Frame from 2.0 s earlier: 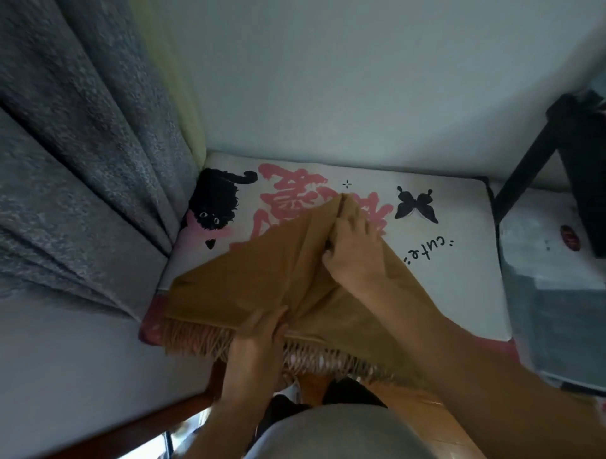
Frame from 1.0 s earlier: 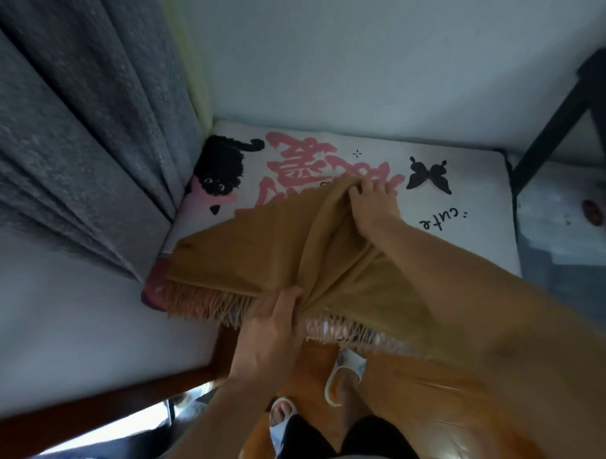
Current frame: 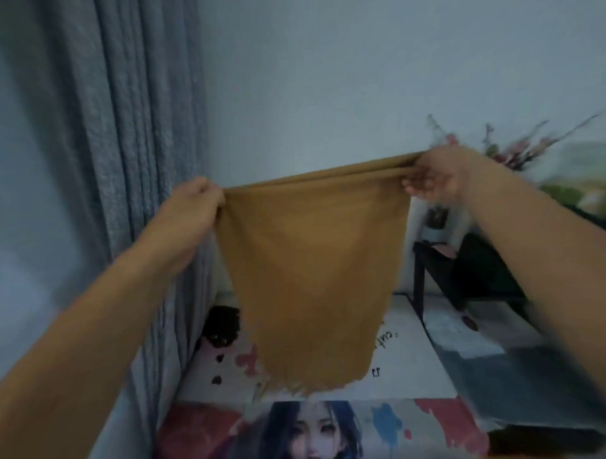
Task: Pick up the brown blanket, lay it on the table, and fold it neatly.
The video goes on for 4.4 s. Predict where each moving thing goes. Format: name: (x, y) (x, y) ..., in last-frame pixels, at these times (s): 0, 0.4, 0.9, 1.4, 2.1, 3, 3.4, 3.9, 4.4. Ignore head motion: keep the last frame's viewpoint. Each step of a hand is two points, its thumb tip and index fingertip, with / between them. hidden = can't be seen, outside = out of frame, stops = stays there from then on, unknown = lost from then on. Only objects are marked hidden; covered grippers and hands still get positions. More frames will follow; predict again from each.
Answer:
brown fringed blanket: (314, 274) (337, 232) (336, 291) (387, 385) (342, 368) (323, 352) (327, 364) (330, 381) (324, 343)
left hand: (219, 198)/(223, 204) (196, 79)/(216, 79) (179, 139)/(197, 128) (219, 246)/(253, 233) (251, 260)/(262, 255) (276, 280)/(276, 278) (264, 341)/(269, 345) (275, 362)/(273, 361) (274, 284)/(272, 284)
right hand: (418, 170)/(411, 167) (495, 80)/(486, 91) (541, 149)/(490, 175) (580, 246)/(594, 235) (406, 246)/(404, 244) (364, 275)/(363, 272) (392, 339)/(388, 345) (394, 357)/(391, 359) (378, 300)/(373, 301)

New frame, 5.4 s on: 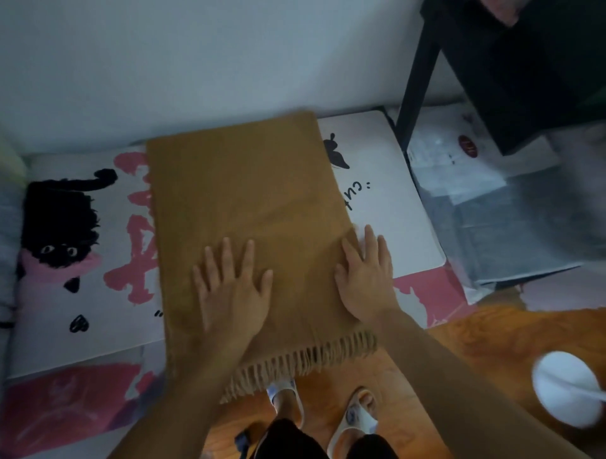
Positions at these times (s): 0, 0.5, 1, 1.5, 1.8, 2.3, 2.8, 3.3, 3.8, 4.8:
brown fringed blanket: (256, 241) (256, 241) (256, 241) (256, 241) (255, 224) (250, 214) (274, 293) (274, 302) (271, 295) (232, 315)
left hand: (272, 268)/(249, 239) (262, 276)/(240, 246) (266, 280)/(240, 249) (222, 222)/(208, 197) (181, 157)/(149, 138) (175, 134)/(163, 127) (180, 367)/(195, 336) (179, 383)/(193, 368) (266, 292)/(249, 261) outside/(11, 210)
right hand: (344, 259)/(350, 235) (281, 297)/(284, 259) (282, 232)/(288, 200) (267, 213)/(265, 184) (308, 140)/(327, 121) (302, 117)/(302, 104) (371, 302)/(358, 294) (382, 310)/(368, 300) (297, 286)/(301, 250) (395, 184)/(366, 166)

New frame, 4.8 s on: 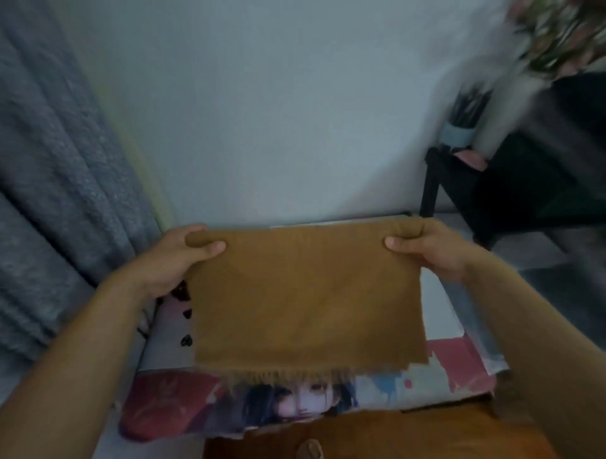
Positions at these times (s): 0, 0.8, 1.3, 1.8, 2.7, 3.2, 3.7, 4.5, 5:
brown fringed blanket: (308, 295) (337, 307) (311, 258) (318, 310) (307, 307) (307, 307) (307, 307) (308, 269) (321, 220)
left hand: (227, 251)/(224, 246) (231, 208)/(228, 210) (240, 321)/(246, 317) (311, 316)/(300, 297) (309, 316)/(297, 293) (259, 289)/(253, 282) (246, 282)/(250, 265) (246, 252)/(249, 251) (302, 189)/(290, 197)
right hand: (386, 246)/(375, 239) (439, 228)/(432, 223) (402, 296)/(393, 286) (362, 285)/(377, 278) (353, 280)/(368, 265) (344, 287)/(353, 267) (343, 287)/(350, 267) (395, 246)/(388, 243) (348, 195)/(353, 201)

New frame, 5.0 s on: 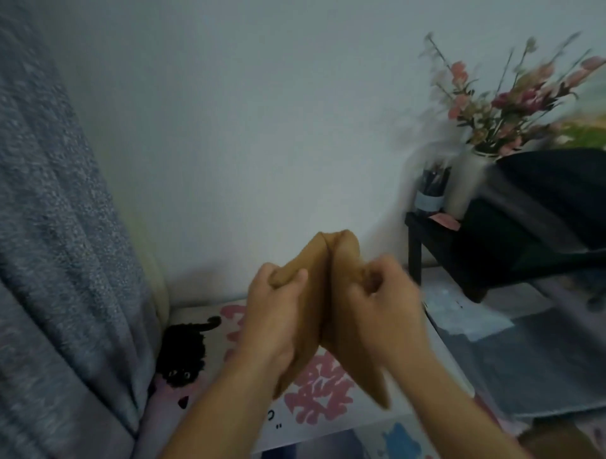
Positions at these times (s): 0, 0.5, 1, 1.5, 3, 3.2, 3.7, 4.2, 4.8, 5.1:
brown fringed blanket: (329, 303) (326, 350) (325, 371) (389, 270) (347, 347) (391, 313) outside outside outside (577, 179)
left hand: (308, 273)/(298, 282) (326, 299)/(315, 294) (312, 318)/(310, 321) (338, 261)/(357, 252) (337, 324)/(311, 282) (375, 274)/(377, 242) outside outside (586, 144)/(566, 121) (594, 170)/(555, 160)
right hand: (350, 278)/(356, 283) (310, 337)/(295, 319) (383, 354)/(381, 340) (408, 281)/(413, 262) (346, 397)/(370, 346) (406, 353)/(414, 324) outside outside outside outside

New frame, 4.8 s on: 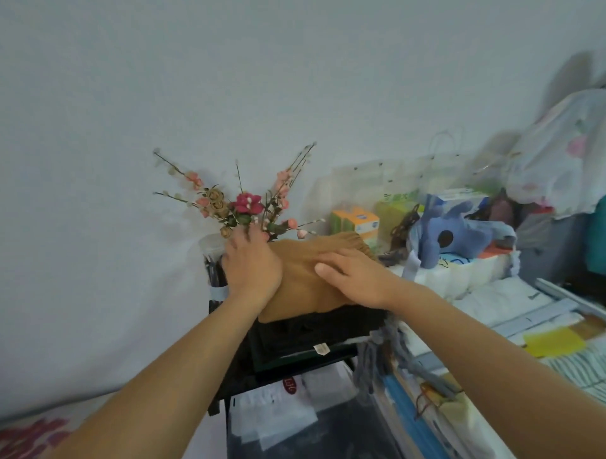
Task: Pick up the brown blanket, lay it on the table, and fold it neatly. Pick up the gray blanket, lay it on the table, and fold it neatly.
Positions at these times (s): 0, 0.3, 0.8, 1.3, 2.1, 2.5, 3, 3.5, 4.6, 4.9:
brown fringed blanket: (308, 274) (354, 240) stops
left hand: (265, 250)/(256, 228) (297, 269)/(285, 256) (286, 256)/(276, 245) (291, 287)/(286, 267) outside unknown
right hand: (317, 266)/(315, 256) (338, 262)/(341, 250) (308, 287)/(305, 269) (315, 266)/(316, 257) outside outside unknown

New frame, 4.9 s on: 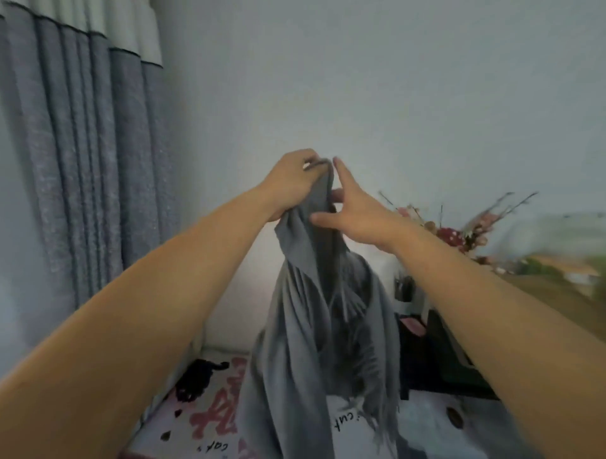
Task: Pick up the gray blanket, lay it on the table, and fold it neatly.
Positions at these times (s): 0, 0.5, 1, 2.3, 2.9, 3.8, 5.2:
gray fringed blanket: (322, 322) (330, 327) (302, 355) (284, 247) (236, 326) (259, 291) (282, 380)
left hand: (325, 166)/(321, 174) (271, 303)/(282, 300) (306, 276)/(304, 253) (171, 170)/(170, 166) (232, 273)/(228, 276) (163, 215)/(170, 212) (290, 330)/(281, 336)
right hand: (315, 208)/(328, 171) (372, 204)/(360, 207) (339, 222)/(320, 220) (406, 200)/(413, 190) (268, 302)/(268, 263) (362, 251)/(368, 238) (301, 328)/(311, 330)

